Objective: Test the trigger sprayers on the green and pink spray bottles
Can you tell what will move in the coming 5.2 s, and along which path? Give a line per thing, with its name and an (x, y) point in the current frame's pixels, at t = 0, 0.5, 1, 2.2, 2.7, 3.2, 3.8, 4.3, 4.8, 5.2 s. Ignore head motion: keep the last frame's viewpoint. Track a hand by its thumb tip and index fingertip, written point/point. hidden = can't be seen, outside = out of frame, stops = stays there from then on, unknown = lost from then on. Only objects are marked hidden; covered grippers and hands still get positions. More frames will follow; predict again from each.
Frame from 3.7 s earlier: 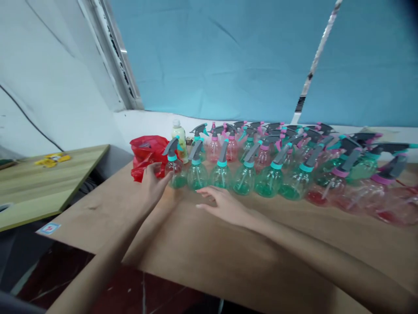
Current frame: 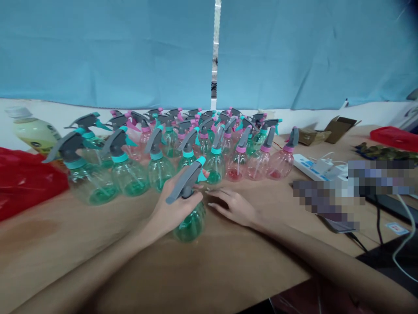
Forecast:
left hand: (197, 192)/(205, 175) (197, 190)/(203, 185) (199, 189)/(204, 179) (201, 186)/(204, 178) (199, 187)/(200, 184) (198, 190)/(203, 183) (198, 188)/(204, 184) (200, 188)/(203, 184) (201, 188)/(202, 185) (199, 188)/(201, 187)

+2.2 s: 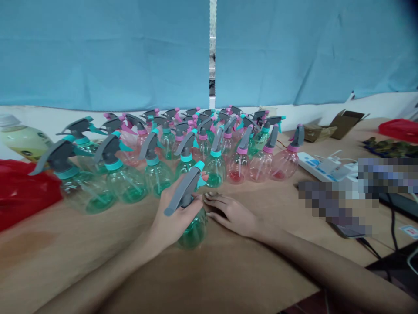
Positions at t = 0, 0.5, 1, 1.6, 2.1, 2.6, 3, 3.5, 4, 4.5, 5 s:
left hand: (200, 194)/(203, 185) (198, 195)/(199, 192) (197, 199)/(202, 192) (197, 197)/(203, 192) (199, 196)/(202, 192) (200, 196)/(201, 193) (198, 197)/(200, 196) (198, 198)/(201, 193) (199, 199)/(203, 190) (198, 199)/(203, 193) (201, 197)/(205, 188)

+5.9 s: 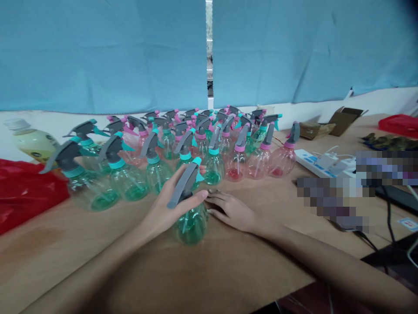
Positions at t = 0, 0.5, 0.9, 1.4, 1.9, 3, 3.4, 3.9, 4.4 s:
left hand: (207, 190)/(203, 169) (199, 190)/(206, 174) (198, 191)/(206, 175) (197, 192)/(204, 190) (200, 191)/(206, 177) (200, 190)/(206, 175) (202, 189)/(205, 177) (197, 194)/(206, 185) (199, 198)/(207, 193)

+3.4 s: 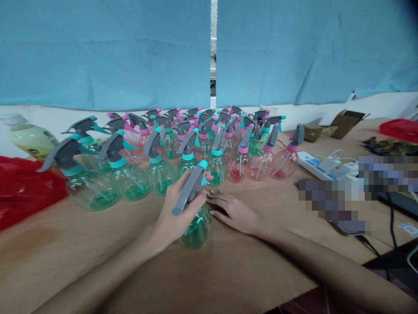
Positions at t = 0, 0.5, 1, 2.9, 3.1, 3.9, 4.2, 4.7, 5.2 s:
green spray bottle with grey trigger head: (194, 214) (192, 216) (192, 219) (51, 257) (10, 256) (42, 207) (45, 204) (42, 206) (38, 203)
green spray bottle with grey trigger head: (86, 182) (86, 182) (86, 182) (86, 182) (86, 182) (87, 193) (87, 194) (83, 199) (77, 212)
left hand: (206, 191)/(210, 179) (202, 196)/(211, 186) (204, 201)/(211, 196) (37, 264)/(41, 249) outside/(1, 249) (32, 204)/(34, 197) (33, 200)/(36, 193) (29, 202)/(34, 194) unknown
right hand: (211, 214)/(204, 201) (211, 215)/(203, 201) (211, 214)/(204, 201) (142, 239)/(139, 230) (92, 226)/(94, 214) (64, 201)/(92, 178) (60, 205)/(92, 180) (55, 213)/(91, 182) (47, 228)/(82, 190)

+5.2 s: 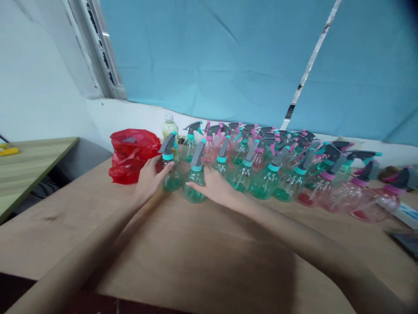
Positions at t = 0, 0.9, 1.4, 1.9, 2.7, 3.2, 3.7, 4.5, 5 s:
green spray bottle with grey trigger head: (195, 179) (259, 217) (292, 219) (294, 210) stops
right hand: (189, 182)/(199, 165) (251, 225)/(254, 203) (293, 237)/(286, 207) (294, 225)/(284, 209) (288, 221)/(277, 206) (289, 221)/(279, 206) stops

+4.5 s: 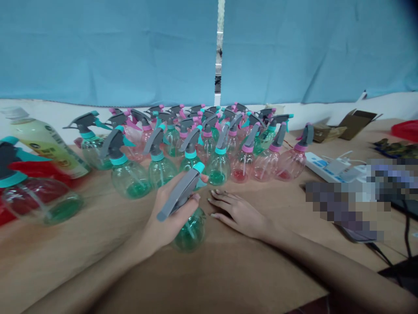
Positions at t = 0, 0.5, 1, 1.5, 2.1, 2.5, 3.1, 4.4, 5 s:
left hand: (198, 194)/(205, 178) (196, 197)/(204, 188) (194, 198)/(200, 196) (198, 194)/(205, 178) (198, 193)/(205, 177) (196, 195)/(203, 184) (195, 196)/(200, 194) (198, 193)/(206, 177) (199, 192)/(205, 177)

